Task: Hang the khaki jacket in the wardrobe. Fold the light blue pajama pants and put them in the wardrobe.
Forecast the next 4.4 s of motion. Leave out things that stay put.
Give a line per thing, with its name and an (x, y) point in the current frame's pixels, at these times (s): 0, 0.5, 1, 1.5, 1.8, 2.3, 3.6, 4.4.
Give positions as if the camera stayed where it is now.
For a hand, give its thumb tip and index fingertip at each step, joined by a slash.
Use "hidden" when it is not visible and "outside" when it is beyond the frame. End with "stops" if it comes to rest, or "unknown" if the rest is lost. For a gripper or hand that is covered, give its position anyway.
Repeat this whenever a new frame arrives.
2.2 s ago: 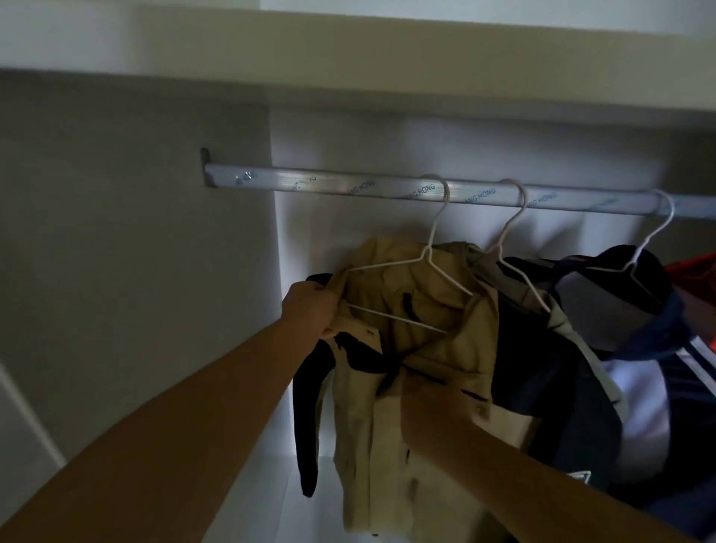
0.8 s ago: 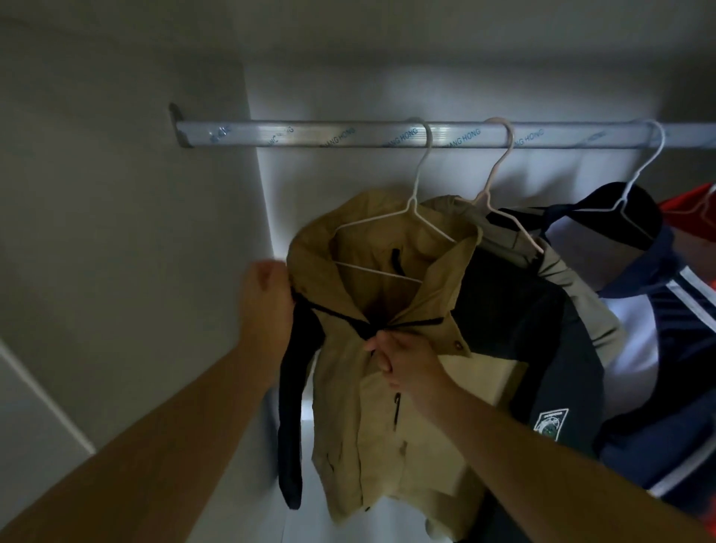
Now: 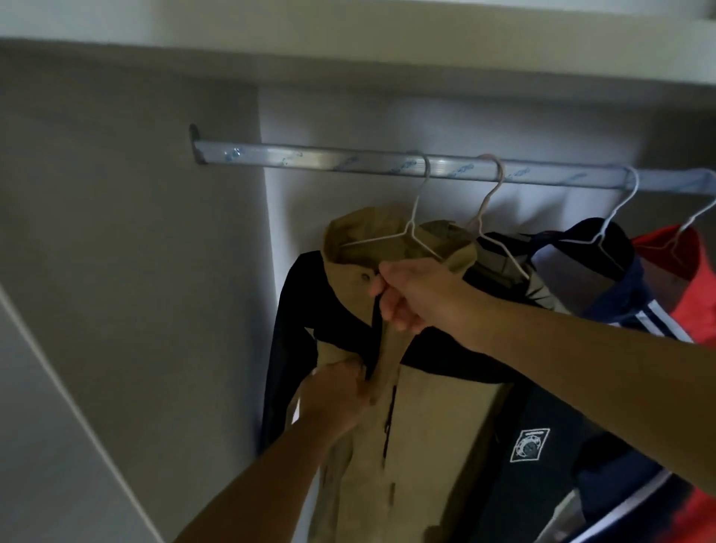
khaki and black jacket on hanger: (403, 397) (418, 367) (386, 362) (365, 370) (347, 364) (350, 351) hidden hidden
grey-olive jacket on hanger: (537, 291) (537, 291) (499, 394) (454, 384) (435, 384) (451, 376) hidden hidden
navy and white track jacket on hanger: (621, 325) (621, 325) (621, 325) (621, 325) (621, 325) (616, 367) hidden hidden
left hand: (369, 372)/(360, 383) (443, 259)/(433, 273) (364, 229)/(361, 226) (388, 258)/(374, 270) (332, 256)/(326, 258) (462, 284)/(434, 256) unknown
right hand: (378, 266)/(374, 298) (475, 316)/(467, 305) (492, 288)/(508, 253) (459, 289)/(449, 286) (429, 291)/(431, 286) (622, 302)/(643, 273) unknown

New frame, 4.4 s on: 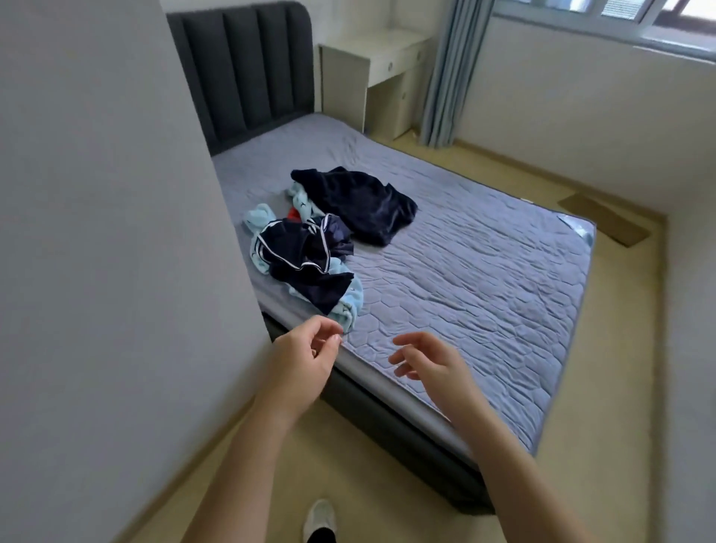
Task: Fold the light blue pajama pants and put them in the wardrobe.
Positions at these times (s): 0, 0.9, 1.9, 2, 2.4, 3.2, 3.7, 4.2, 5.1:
light blue pajama pants: (341, 297) (341, 297) (358, 250) (362, 235) (365, 161) outside (583, 45) (543, 59) (523, 73)
navy garment with white stripes: (304, 255) (304, 255) (331, 218) (335, 206) (372, 190) hidden hidden hidden hidden
left hand: (336, 336)/(344, 337) (341, 284)/(341, 276) (346, 258)/(345, 245) (357, 240)/(353, 227) (334, 93)/(336, 95) outside outside outside outside
right hand: (405, 349)/(391, 345) (365, 298)/(366, 297) (387, 238)/(384, 237) (387, 217)/(382, 216) (419, 105)/(412, 105) outside outside outside outside

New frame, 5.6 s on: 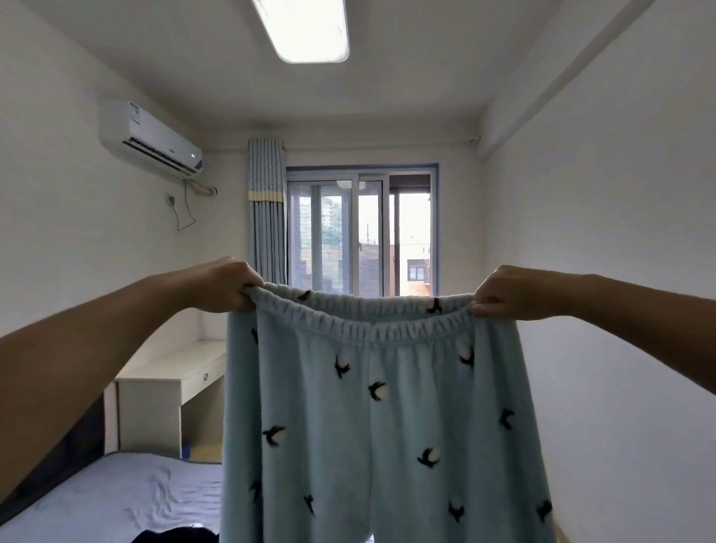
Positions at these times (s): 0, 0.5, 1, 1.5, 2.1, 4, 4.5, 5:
light blue pajama pants: (375, 437) (376, 439) (373, 414) (386, 433) (376, 427) (407, 483) (411, 483) (389, 482)
left hand: (252, 305)/(249, 307) (259, 308)/(272, 315) (264, 296)/(251, 298) (259, 315)/(262, 317) (360, 291)/(360, 288) unknown
right hand: (466, 308)/(500, 313) (473, 347)/(491, 357) (455, 286)/(480, 287) (485, 317)/(486, 307) (416, 300)/(406, 284) (423, 386)/(411, 352) (450, 393)/(444, 359) (435, 416)/(414, 414)

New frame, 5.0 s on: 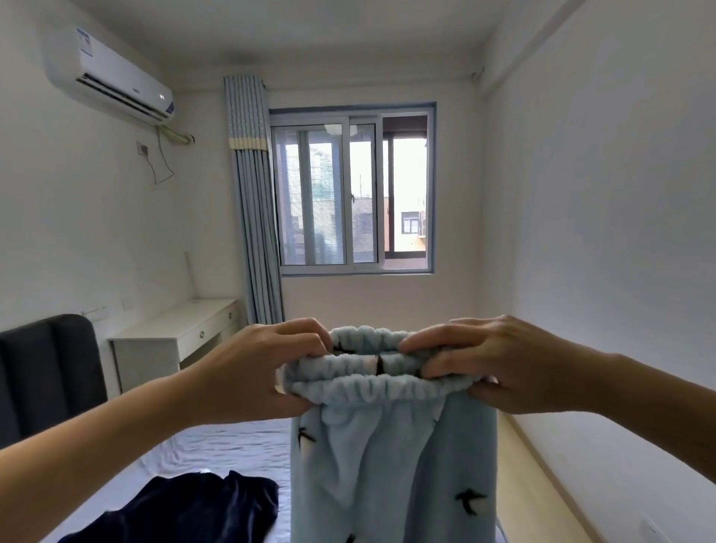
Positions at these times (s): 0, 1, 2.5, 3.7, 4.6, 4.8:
light blue pajama pants: (392, 459) (365, 452) (417, 363) (396, 380) (391, 410) (383, 389)
left hand: (317, 402)/(329, 370) (266, 361)/(252, 357) (326, 249)/(345, 253) (345, 282)/(353, 266) (355, 290)/(355, 279) (350, 258)/(354, 245)
right hand: (444, 383)/(420, 381) (477, 356)/(461, 343) (504, 239)/(464, 239) (444, 286)/(441, 277) (425, 297)/(429, 286) (425, 265)/(429, 252)

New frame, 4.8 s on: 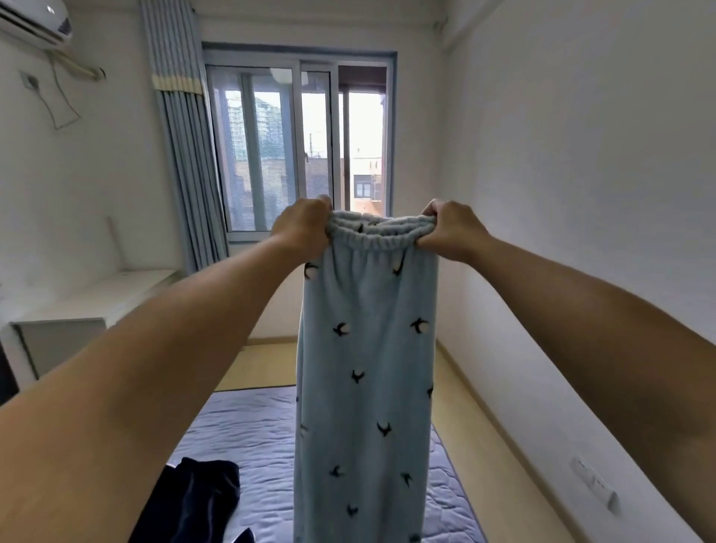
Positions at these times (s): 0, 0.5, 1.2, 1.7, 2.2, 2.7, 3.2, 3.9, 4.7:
light blue pajama pants: (367, 386) (375, 403) outside outside outside outside outside outside outside
left hand: (322, 230)/(326, 213) (326, 323)/(338, 309) outside outside outside outside outside outside outside
right hand: (415, 239)/(419, 223) (434, 357)/(428, 335) outside outside outside outside outside outside outside

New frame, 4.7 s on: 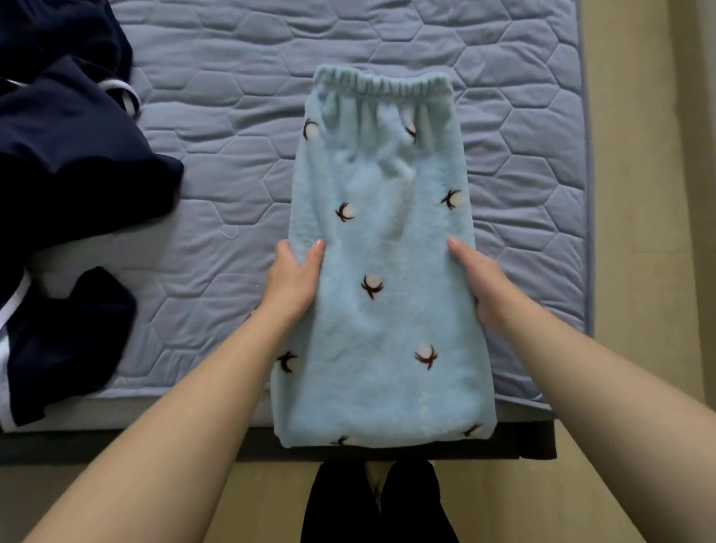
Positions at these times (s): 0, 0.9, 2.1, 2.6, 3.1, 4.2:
light blue pajama pants: (383, 263) (378, 270) (391, 248) (382, 233) (380, 243) hidden
left hand: (318, 240)/(301, 243) (325, 216)/(322, 173) (233, 181)/(271, 223) (372, 210)/(373, 161) (314, 231)/(318, 243) unknown
right hand: (441, 241)/(432, 248) (423, 228)/(434, 186) (535, 186)/(505, 201) (391, 217)/(398, 172) (446, 240)/(444, 241) unknown

